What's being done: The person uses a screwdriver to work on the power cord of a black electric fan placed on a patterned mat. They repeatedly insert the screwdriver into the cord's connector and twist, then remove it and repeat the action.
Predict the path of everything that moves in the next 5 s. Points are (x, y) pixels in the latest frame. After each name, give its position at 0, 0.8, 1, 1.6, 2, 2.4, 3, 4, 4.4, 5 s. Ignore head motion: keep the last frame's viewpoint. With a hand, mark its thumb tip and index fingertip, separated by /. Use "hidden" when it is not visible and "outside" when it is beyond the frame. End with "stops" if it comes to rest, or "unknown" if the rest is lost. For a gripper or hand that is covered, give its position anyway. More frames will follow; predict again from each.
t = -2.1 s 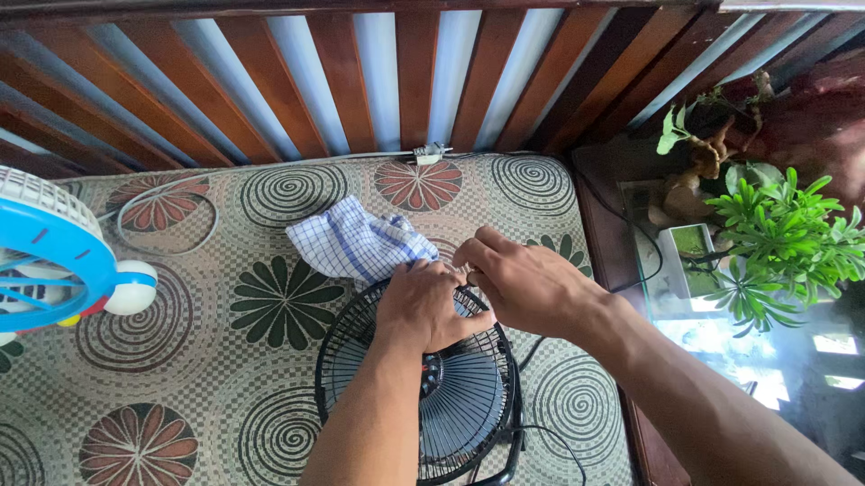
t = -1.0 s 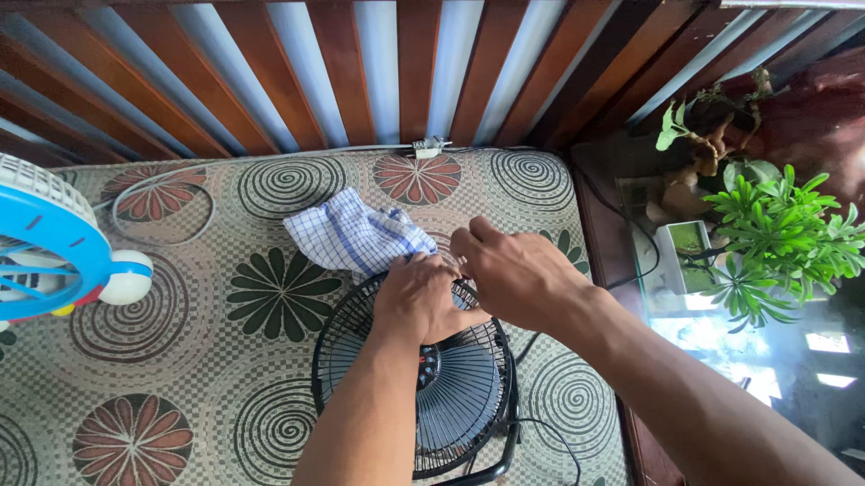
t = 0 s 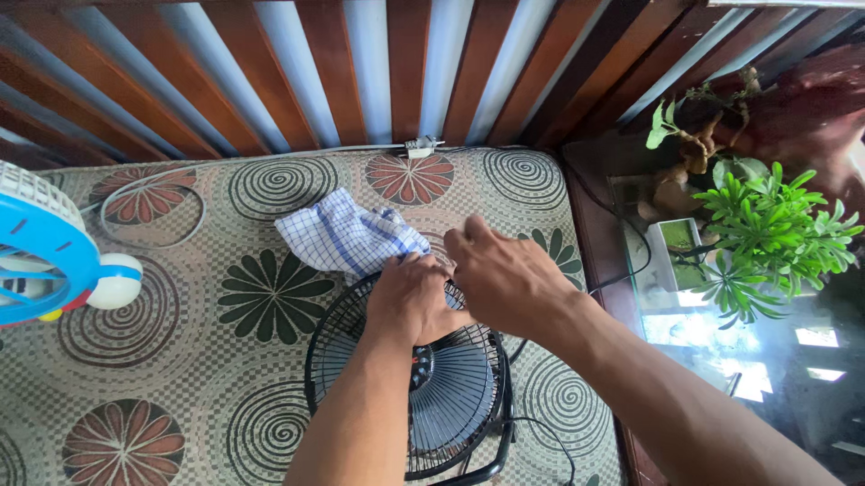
black electric fan: (407, 371) (400, 373) (399, 372) (392, 356) (392, 356) (392, 356) (392, 356) (392, 356) (392, 356) (385, 390)
black-handled screwdriver: hidden (474, 296) (537, 335) (709, 434) (703, 419) (704, 419) (707, 420) (699, 404) (678, 400) (530, 434)
left hand: (488, 320)/(447, 264) (477, 316)/(451, 274) (474, 314)/(446, 276) (610, 381)/(612, 367) (673, 399)/(679, 396) (678, 399)/(680, 394) (657, 400)/(657, 395) outside/(548, 483) outside/(501, 480) (463, 473)/(453, 466)
right hand: (473, 283)/(464, 246) (491, 321)/(498, 298) (536, 353)/(547, 330) (689, 424)/(702, 418) (695, 417)/(697, 415) (701, 419)/(703, 418) (700, 419)/(705, 422) (688, 402)/(691, 397) (658, 403)/(660, 399) (494, 443)/(496, 444)

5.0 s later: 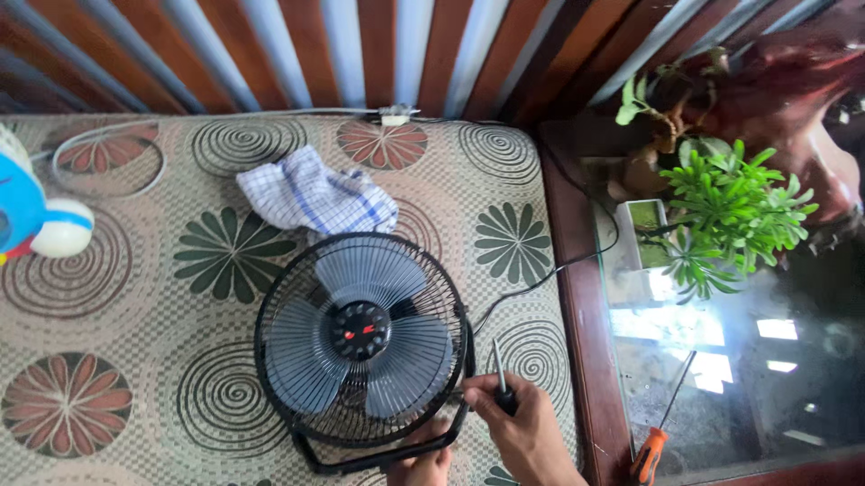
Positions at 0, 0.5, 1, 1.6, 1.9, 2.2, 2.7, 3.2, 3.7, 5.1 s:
black electric fan: (362, 343) (357, 345) (366, 339) (375, 351) (412, 380) (442, 389) (434, 390) (433, 392) (428, 396) (426, 398)
black-handled screwdriver: (503, 386) (480, 387) (507, 390) (494, 420) (504, 291) (421, 273) (445, 304) (444, 322) (438, 312) (435, 280)
left hand: (438, 437)/(429, 430) (443, 424)/(438, 417) (443, 377)/(457, 371) (344, 238)/(342, 232) (286, 362)/(285, 362) (353, 411)/(351, 408) (404, 301)/(406, 300) (411, 298)/(420, 300) (404, 296)/(404, 299) (410, 294)/(411, 300)
right hand: (468, 393)/(470, 396) (453, 397)/(459, 398) (470, 388)/(469, 398) (462, 418)/(464, 426) (492, 317)/(498, 321) (427, 292)/(427, 294) (436, 313)/(440, 303) (449, 323)/(446, 302) (438, 316)/(435, 298) (413, 322)/(436, 302)

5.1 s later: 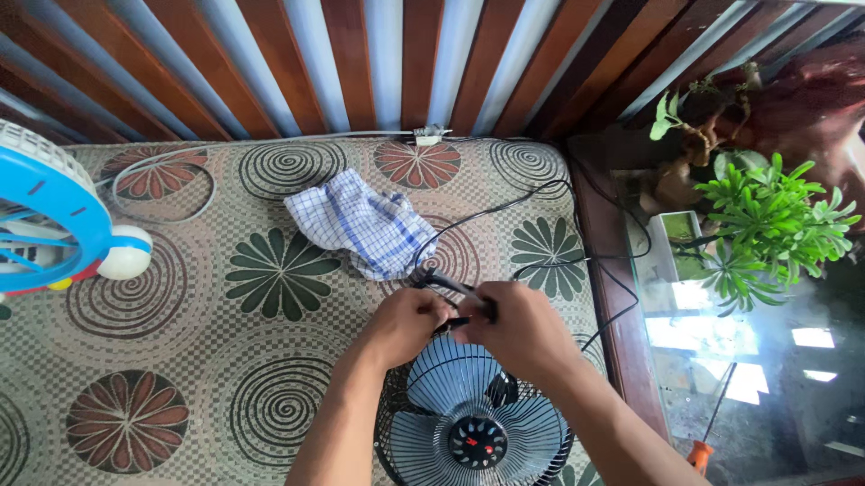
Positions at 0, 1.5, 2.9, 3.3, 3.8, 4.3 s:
black-handled screwdriver: (473, 297) (444, 297) (492, 326) (490, 322) (490, 324) (495, 354)
left hand: (445, 309)/(445, 314) (437, 310)/(444, 318) (444, 315)/(446, 314) (436, 312)/(447, 315) (430, 325)/(452, 316) (438, 321)/(452, 313)
right hand: (453, 339)/(474, 318) (449, 314)/(457, 307) (454, 367)/(476, 316) (453, 366)/(478, 317) (467, 357)/(495, 311) (495, 368)/(489, 328)

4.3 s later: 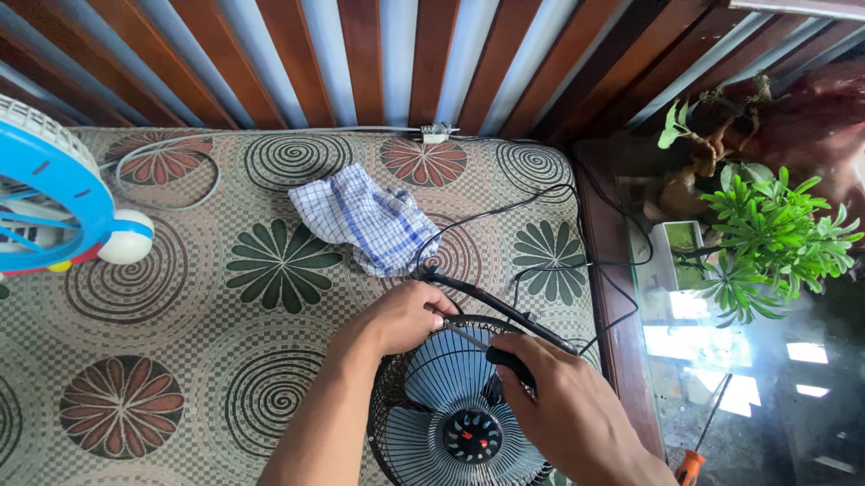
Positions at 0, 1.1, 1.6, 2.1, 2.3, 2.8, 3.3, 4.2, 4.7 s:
black electric fan: (464, 410) (466, 411) (465, 411) (467, 410) (468, 409) (470, 411) (474, 410) (476, 394) (473, 394)
black-handled screwdriver: (497, 355) (479, 333) hidden hidden hidden (460, 316) (473, 314) hidden hidden
left hand: (440, 322)/(453, 314) (437, 314)/(456, 309) (445, 314)/(450, 312) (441, 319)/(439, 317) (439, 302)/(442, 305) (434, 311)/(455, 308) (436, 313)/(457, 308) (480, 303)/(476, 306) (465, 290)/(473, 300)
right hand: (497, 369)/(492, 329) (489, 350)/(483, 323) (455, 335)/(411, 315) (467, 341)/(414, 321) (491, 331)/(441, 308) (476, 318)/(463, 306) (484, 323)/(483, 308) (493, 328)/(471, 316) (498, 319)/(472, 293)

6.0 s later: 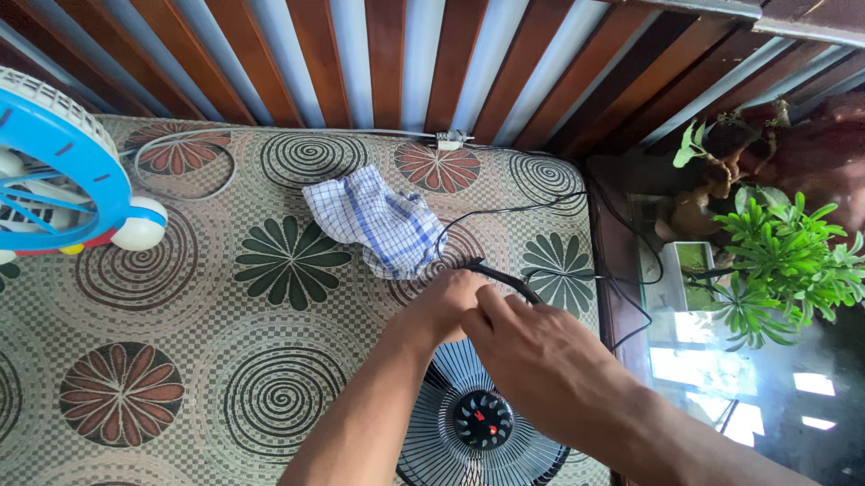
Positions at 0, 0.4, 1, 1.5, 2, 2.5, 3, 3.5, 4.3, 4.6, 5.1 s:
left hand: (491, 310)/(485, 303) (494, 300)/(493, 299) (495, 307)/(491, 303) (490, 292)/(490, 302) (489, 300)/(491, 299) (487, 295)/(492, 295) (490, 297)/(490, 297) (482, 297)/(484, 305) (475, 290)/(482, 291) (472, 290)/(488, 295) (483, 291)/(484, 293)
right hand: (506, 356)/(493, 327) (503, 341)/(490, 313) (498, 337)/(477, 310) (517, 326)/(517, 297) (497, 317)/(499, 301) (525, 328)/(506, 296) (514, 335)/(497, 296) (504, 333)/(495, 298) (528, 319)/(518, 297) (518, 300)/(511, 280) (499, 304)/(498, 278)

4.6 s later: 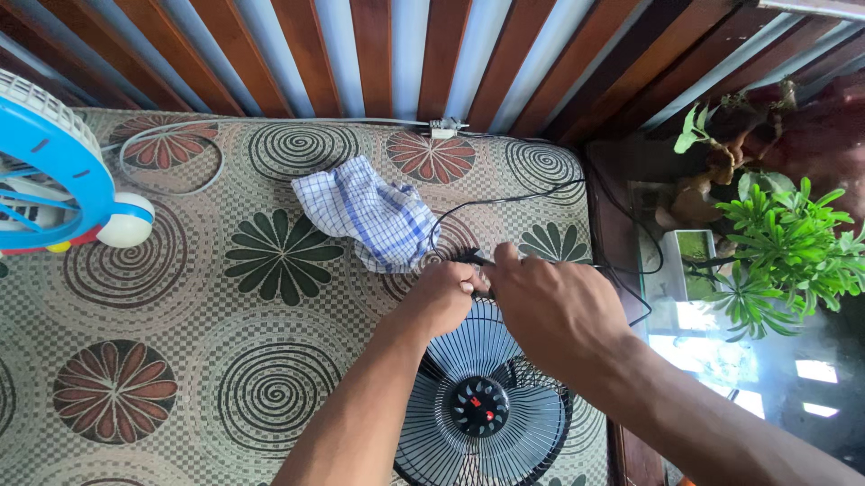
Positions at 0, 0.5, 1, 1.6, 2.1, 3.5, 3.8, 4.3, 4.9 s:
left hand: (467, 281)/(484, 285) (479, 281)/(480, 284) (469, 277)/(475, 282) (471, 282)/(480, 285) (484, 307)/(471, 269) (509, 331)/(471, 282) (500, 334)/(468, 299) (500, 340)/(462, 290) (516, 335)/(468, 296)
right hand: (513, 290)/(506, 270) (494, 295)/(492, 268) (543, 301)/(514, 262) (527, 302)/(505, 265) (535, 303)/(504, 265) (507, 305)/(505, 278) (503, 320)/(486, 290) (513, 310)/(491, 286) (501, 313)/(490, 273)

